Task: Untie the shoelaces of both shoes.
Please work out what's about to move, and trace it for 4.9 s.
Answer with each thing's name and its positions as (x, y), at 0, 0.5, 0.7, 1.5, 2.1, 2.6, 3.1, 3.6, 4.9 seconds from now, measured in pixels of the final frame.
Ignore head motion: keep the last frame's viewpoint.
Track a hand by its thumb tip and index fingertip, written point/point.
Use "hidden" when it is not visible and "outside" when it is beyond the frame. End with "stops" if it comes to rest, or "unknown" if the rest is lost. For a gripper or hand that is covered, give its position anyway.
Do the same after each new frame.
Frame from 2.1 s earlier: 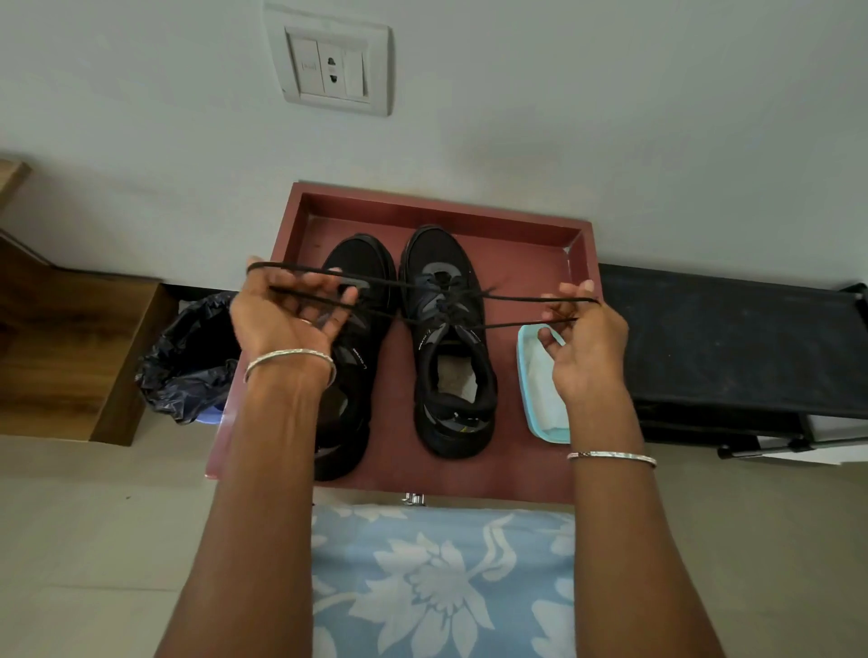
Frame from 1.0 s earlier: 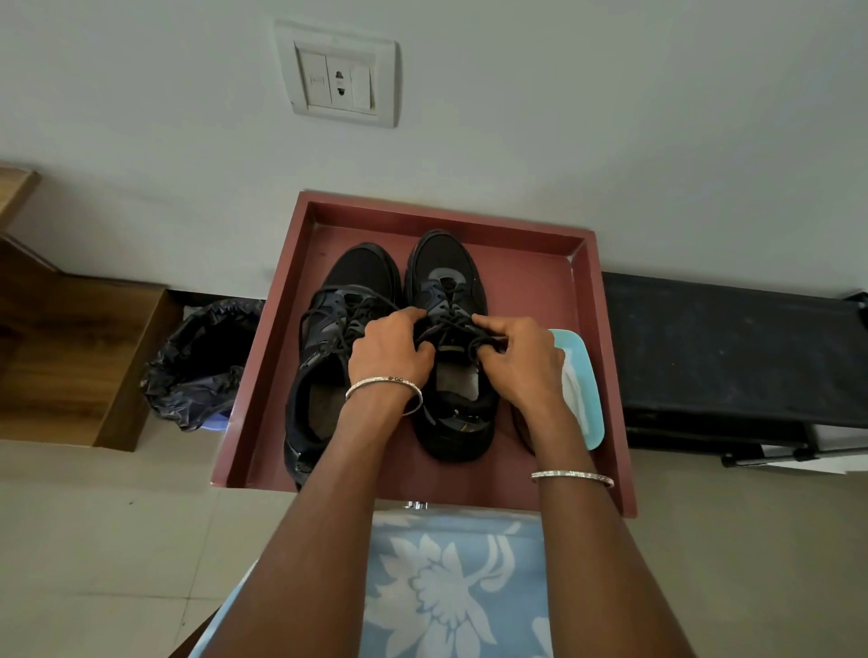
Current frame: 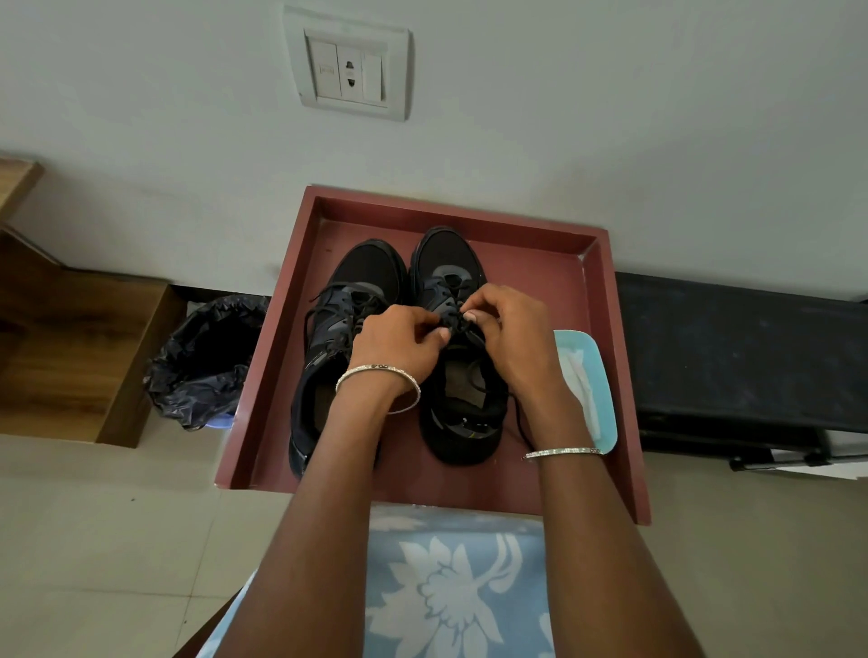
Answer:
left hand: (443, 333)/(436, 316) (448, 339)/(440, 309) (441, 324)/(442, 309) (445, 314)/(455, 309) (428, 301)/(443, 299) (438, 347)/(425, 303) (443, 343)/(421, 299) (434, 319)/(445, 311) (434, 302)/(441, 300)
right hand: (472, 312)/(463, 308) (480, 306)/(470, 310) (488, 306)/(476, 299) (472, 314)/(466, 314) (472, 317)/(469, 309) (464, 320)/(459, 318) (466, 319)/(460, 313) (470, 311)/(464, 308) (470, 309)/(465, 307)

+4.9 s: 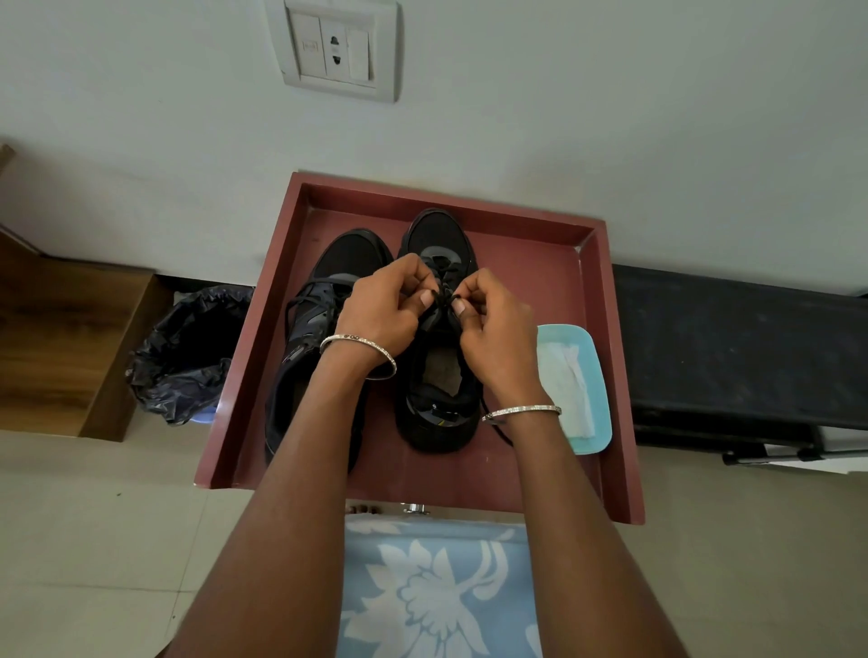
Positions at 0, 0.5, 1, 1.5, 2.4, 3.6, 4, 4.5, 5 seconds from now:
black sneaker: (438, 332) (439, 334) (440, 333) (442, 331) (440, 329) (442, 374) stops
black shoelace: (446, 294) (465, 332) (517, 284) (597, 49) (436, 310) hidden hidden hidden hidden
left hand: (425, 294)/(431, 293) (416, 324)/(415, 302) (486, 336)/(434, 284) (490, 355)/(441, 283) (396, 190)/(408, 254) unknown
right hand: (462, 302)/(458, 300) (480, 334)/(480, 336) (528, 236)/(530, 243) outside (401, 360)/(487, 349) (568, 300)/(563, 274) unknown

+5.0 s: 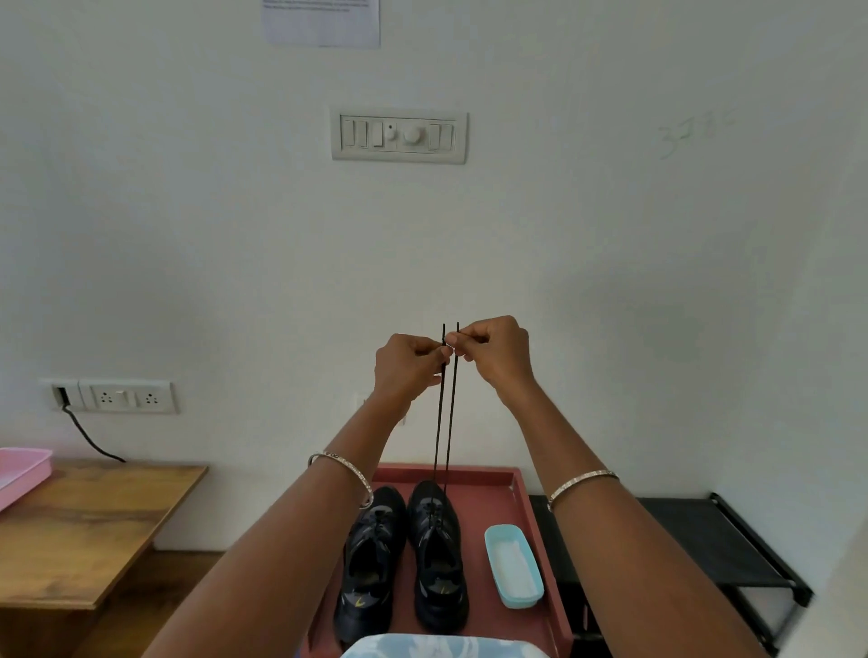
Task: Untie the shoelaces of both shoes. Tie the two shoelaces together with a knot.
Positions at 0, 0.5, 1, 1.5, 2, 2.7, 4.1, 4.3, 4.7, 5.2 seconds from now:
black shoelace: (445, 400) (453, 407) (455, 405) (475, 444) (463, 380) (449, 370) (441, 522) (438, 522) (437, 528) (437, 531)
left hand: (446, 347)/(448, 352) (458, 358)/(461, 360) (461, 361)/(459, 361) (461, 374)/(469, 373) (448, 352)/(445, 356) (438, 344)/(434, 354) (346, 494)/(333, 507) (403, 505)/(401, 498) (425, 527)/(423, 531) (413, 530)/(415, 534)
right hand: (449, 334)/(453, 342) (461, 344)/(459, 351) (463, 350)/(455, 363) (481, 363)/(478, 377) (469, 366)/(465, 386) (462, 367)/(457, 371) (532, 524)/(534, 552) (476, 558)/(492, 578) (446, 536)/(446, 534) (459, 533)/(461, 535)

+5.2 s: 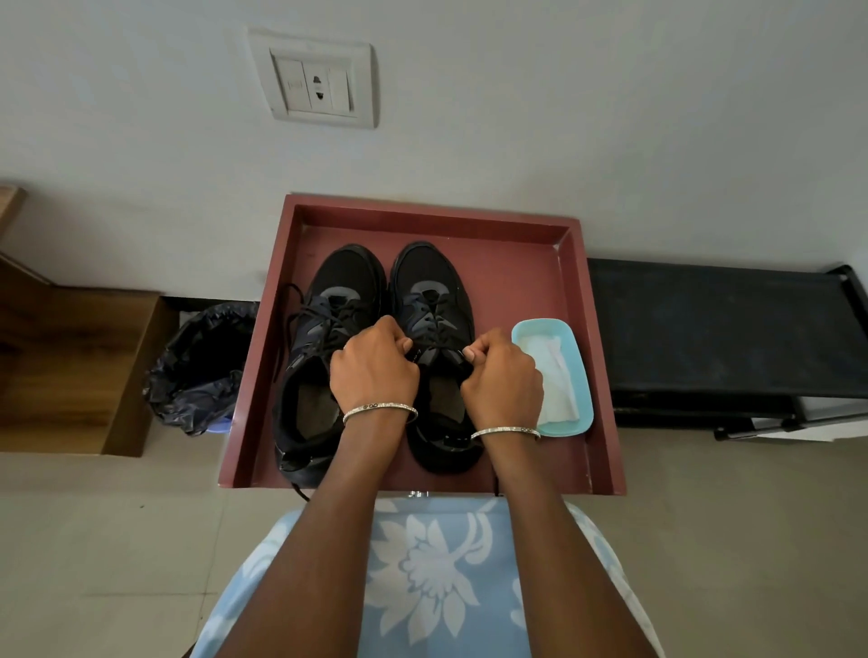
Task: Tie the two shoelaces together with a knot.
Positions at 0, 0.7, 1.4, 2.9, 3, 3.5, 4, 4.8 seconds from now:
black shoelace: (437, 342) (436, 345) (437, 334) (435, 319) (436, 319) (447, 320) (449, 323) (440, 331)
left hand: (396, 338)/(399, 345) (401, 331)/(399, 338) (395, 301)/(407, 312) (431, 312)/(430, 304) (432, 313)/(427, 309) (445, 330)/(433, 323) (436, 320)/(438, 321) (426, 325)/(432, 333)
right hand: (475, 346)/(477, 349) (462, 347)/(474, 366) (478, 297)/(462, 311) (438, 306)/(433, 312) (436, 303)/(432, 311) (451, 299)/(449, 312) (454, 302)/(453, 302) (448, 333)/(451, 336)

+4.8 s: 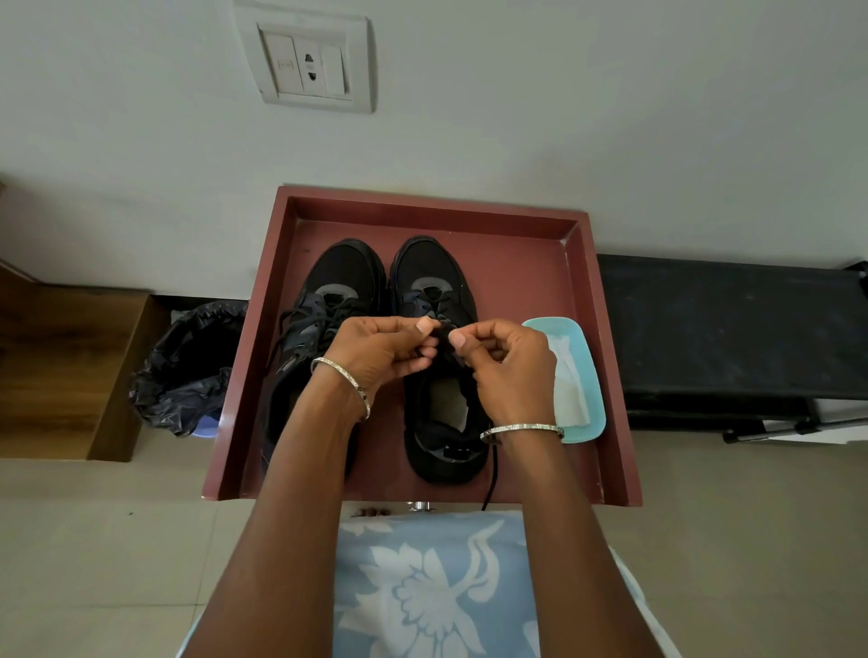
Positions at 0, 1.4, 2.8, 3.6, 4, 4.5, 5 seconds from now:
black sneaker: (439, 360) (440, 364) (475, 335) stops
black sneaker: (316, 347) (316, 347) (358, 358) (368, 358) stops
black shoelace: (443, 331) (417, 299) (481, 313) stops
black shoelace: (317, 316) (317, 316) (354, 322) (361, 320) (361, 322) (366, 326) (367, 332)
left hand: (428, 325)/(435, 333) (386, 243)/(425, 255) (343, 327)/(354, 320) (371, 370)/(364, 332) (359, 362)/(368, 330) (362, 357)/(369, 333) (365, 344)/(365, 338)
right hand: (452, 333)/(455, 336) (401, 402)/(471, 331) (392, 336)/(378, 331) (390, 355)/(384, 343) (387, 345)/(382, 330) (383, 359)/(388, 344) (389, 354)/(391, 336)

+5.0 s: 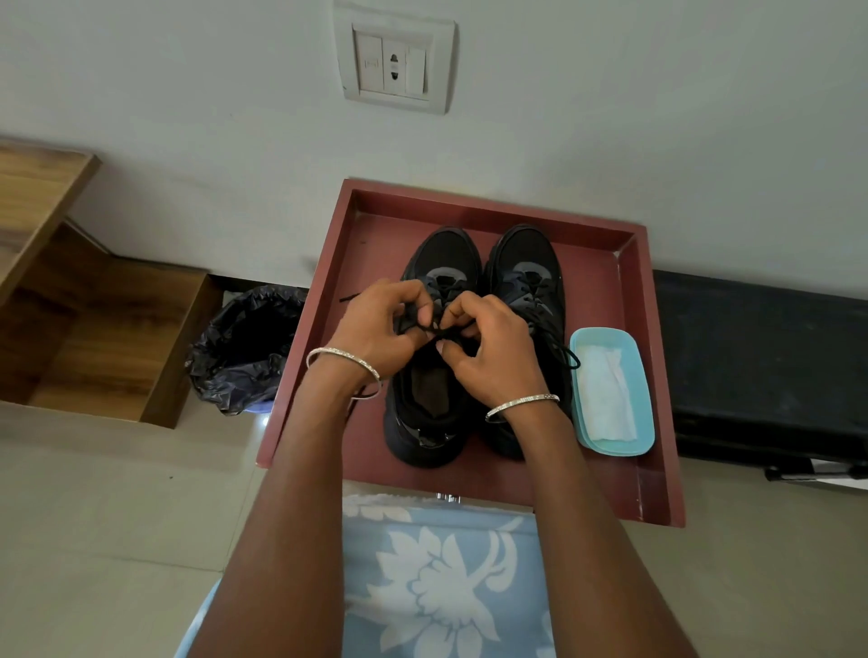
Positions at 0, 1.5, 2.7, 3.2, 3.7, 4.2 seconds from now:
black shoelace: (435, 320) (423, 332) (426, 330) (429, 319) stops
left hand: (420, 335)/(421, 329) (404, 345)/(410, 340) (434, 377)/(427, 299) (434, 365)/(421, 292) (433, 363)/(410, 301) (434, 364)/(407, 300)
right hand: (441, 347)/(445, 329) (444, 330)/(438, 331) (447, 340)/(439, 340) (453, 326)/(445, 325) stops

